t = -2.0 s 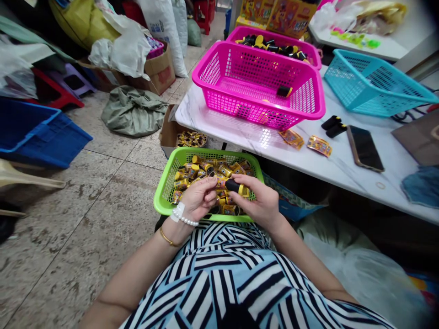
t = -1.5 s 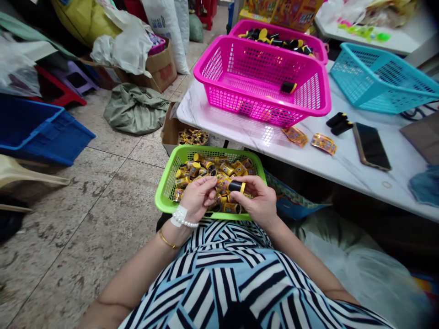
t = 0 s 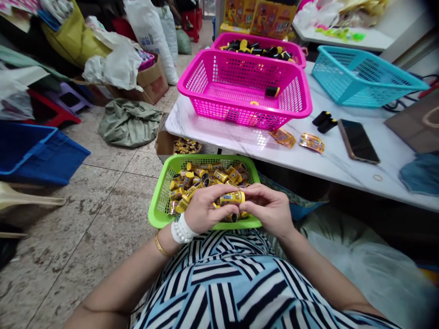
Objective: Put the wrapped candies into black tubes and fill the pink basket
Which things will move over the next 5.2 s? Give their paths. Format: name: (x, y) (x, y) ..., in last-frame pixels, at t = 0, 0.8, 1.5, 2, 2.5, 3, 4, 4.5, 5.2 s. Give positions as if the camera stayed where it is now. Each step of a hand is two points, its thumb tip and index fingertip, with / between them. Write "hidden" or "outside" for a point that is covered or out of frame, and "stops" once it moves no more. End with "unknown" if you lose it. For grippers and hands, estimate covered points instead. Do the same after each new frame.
black tube with yellow cap: (233, 197) (226, 207) (215, 219) hidden hidden hidden hidden hidden hidden
yellow printed sleeve wrapper: (230, 197) (224, 206) (214, 217) hidden hidden hidden hidden hidden hidden
yellow printed sleeve wrapper: hidden hidden hidden hidden hidden (208, 197) (215, 198) (212, 199) (222, 192)
left hand: (240, 211)/(242, 192) (222, 195)/(226, 200) (217, 208)/(211, 216) (197, 198)/(193, 191) (205, 214)/(204, 210) (202, 197)/(202, 207) (216, 205)/(212, 206) (211, 199)/(214, 197) (212, 190)/(211, 194)
right hand: (239, 206)/(241, 194) (229, 215)/(227, 206) (229, 221)/(226, 221) (262, 179)/(260, 181) (242, 176)/(242, 170) (225, 206)/(214, 207) (220, 196)/(217, 187) (213, 205)/(217, 213) (230, 187)/(233, 203)

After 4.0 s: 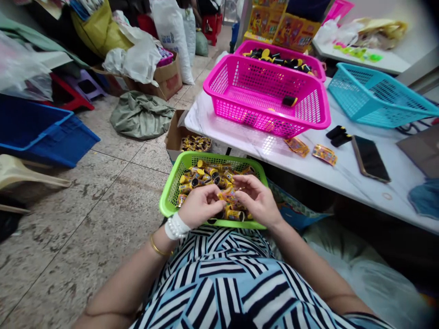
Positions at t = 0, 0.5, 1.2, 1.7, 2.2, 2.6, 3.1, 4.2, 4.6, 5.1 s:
black tube with yellow cap: (290, 101) (290, 101) (290, 101) (290, 101) (285, 97) (280, 95) (291, 77) (236, 186) (235, 187) (229, 189)
yellow printed sleeve wrapper: (228, 194) (224, 194) (236, 188) (226, 186) (222, 194) (215, 176) (215, 178) (222, 184) (223, 185) (226, 189)
left hand: (229, 200)/(224, 201) (224, 194)/(227, 192) (228, 184)/(225, 189) (227, 188)/(223, 191) (221, 187)/(218, 191) (214, 177)/(209, 178) (210, 178)/(210, 179) (222, 178)/(218, 184) (215, 179)/(214, 176) (236, 192)/(235, 186)
right hand: (234, 192)/(231, 184) (225, 200)/(228, 208) (245, 184)/(245, 200) (233, 189)/(232, 196) (292, 79)/(292, 85) (282, 105)/(284, 101) (284, 96)/(284, 80) (238, 194)/(234, 184) (235, 194)/(234, 184) (237, 199)/(233, 179)

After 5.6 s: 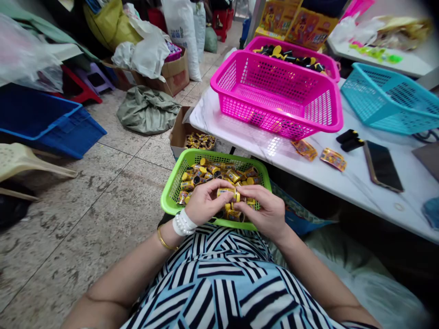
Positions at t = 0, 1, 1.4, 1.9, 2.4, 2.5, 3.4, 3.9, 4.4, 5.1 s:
yellow printed sleeve wrapper: (227, 195) (233, 195) (231, 197) (231, 197) (235, 195) (236, 193) hidden hidden hidden hidden
yellow printed sleeve wrapper: hidden hidden hidden hidden hidden hidden hidden (298, 140) (236, 191) (233, 196)
left hand: (235, 193)/(234, 189) (235, 195)/(238, 193) (231, 190)/(233, 194) (233, 182)/(228, 196) (238, 189)/(232, 199) (238, 190)/(233, 199) (233, 200)/(228, 192) (232, 195)/(230, 193) (234, 188)/(231, 192) (227, 195)/(230, 197)
right hand: (237, 204)/(237, 193) (233, 199)/(235, 189) (235, 207)/(236, 199) (235, 204)/(235, 200) (238, 204)/(238, 203) (238, 203)/(238, 200) (310, 133)/(306, 138) (299, 144)/(298, 145) (243, 193)/(243, 181) (240, 190)/(241, 203)

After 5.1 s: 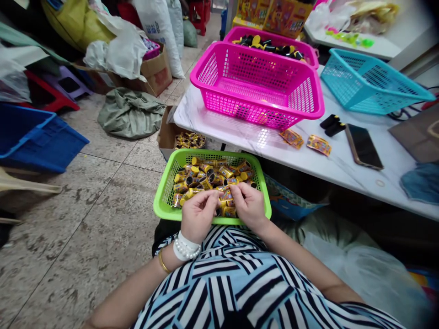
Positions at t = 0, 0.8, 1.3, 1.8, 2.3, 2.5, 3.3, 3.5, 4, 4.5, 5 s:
yellow printed sleeve wrapper: (226, 194) (221, 195) (222, 195) (215, 187) (218, 189) (221, 186) (221, 189) (220, 189) (220, 194) (229, 195) (228, 193)
black tube with yellow cap: hidden hidden hidden (248, 91) (239, 182) (239, 184) (233, 184) (231, 185) (231, 195) (233, 195) (230, 193)
left hand: (219, 194)/(223, 195) (218, 199)/(217, 201) (223, 193)/(222, 198) (213, 184)/(212, 190) (217, 186)/(214, 188) (221, 186)/(217, 187) (221, 184)/(218, 188) (220, 185)/(219, 187) (227, 195)/(227, 193) (230, 192)/(232, 191) (238, 195)/(236, 187)
right hand: (233, 187)/(235, 200) (225, 201)/(226, 209) (266, 82)/(267, 87) (252, 95)/(249, 91) (242, 191)/(233, 179) (238, 191)/(235, 179) (229, 185)/(231, 180) (228, 187)/(232, 182) (234, 201)/(230, 187) (240, 204)/(236, 193) (237, 200)/(237, 191)

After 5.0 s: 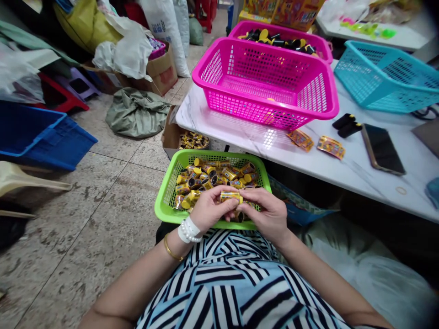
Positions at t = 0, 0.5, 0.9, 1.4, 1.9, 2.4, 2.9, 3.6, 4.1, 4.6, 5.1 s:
yellow printed sleeve wrapper: (230, 197) (228, 194) (227, 199) (228, 201) (227, 209) (224, 234) (221, 222) (217, 202) (214, 189) hidden hidden
black tube with yellow cap: (232, 197) (230, 194) (228, 199) (229, 201) (229, 210) (226, 237) (222, 223) (219, 203) (215, 190) hidden hidden
left hand: (241, 200)/(239, 191) (235, 199)/(236, 187) (232, 197)/(231, 196) (233, 204)/(233, 196) (230, 207)/(230, 208) (229, 227)/(231, 231) (230, 219)/(224, 221) (225, 204)/(224, 201) (223, 189)/(216, 176) (216, 191)/(213, 183) (215, 195)/(213, 184)
right hand: (239, 205)/(239, 196) (237, 200)/(238, 190) (233, 202)/(234, 196) (235, 209)/(234, 196) (236, 222)/(234, 207) (233, 251)/(231, 240) (239, 231)/(236, 228) (226, 217)/(222, 199) (234, 197)/(227, 183) (292, 104)/(281, 98) (317, 86)/(319, 67)

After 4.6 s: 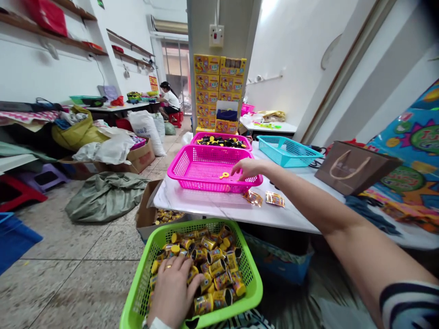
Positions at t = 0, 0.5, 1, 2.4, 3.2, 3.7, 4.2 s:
black tube with yellow cap: hidden (247, 167) (239, 206) stops
yellow printed sleeve wrapper: hidden hidden (250, 196) (210, 275) (211, 267) (204, 277) (204, 280)
left hand: (199, 272)/(195, 261) (198, 276)/(195, 264) (200, 280)/(198, 269) (209, 272)/(209, 271) (189, 273)/(194, 279) (195, 282)/(196, 285) (196, 282)/(196, 286)
right hand: (239, 180)/(232, 177) (241, 178)/(240, 168) (247, 204)/(247, 199) (215, 284)/(212, 283) (213, 261)/(221, 279) (209, 279)/(217, 295) (208, 284)/(216, 300)

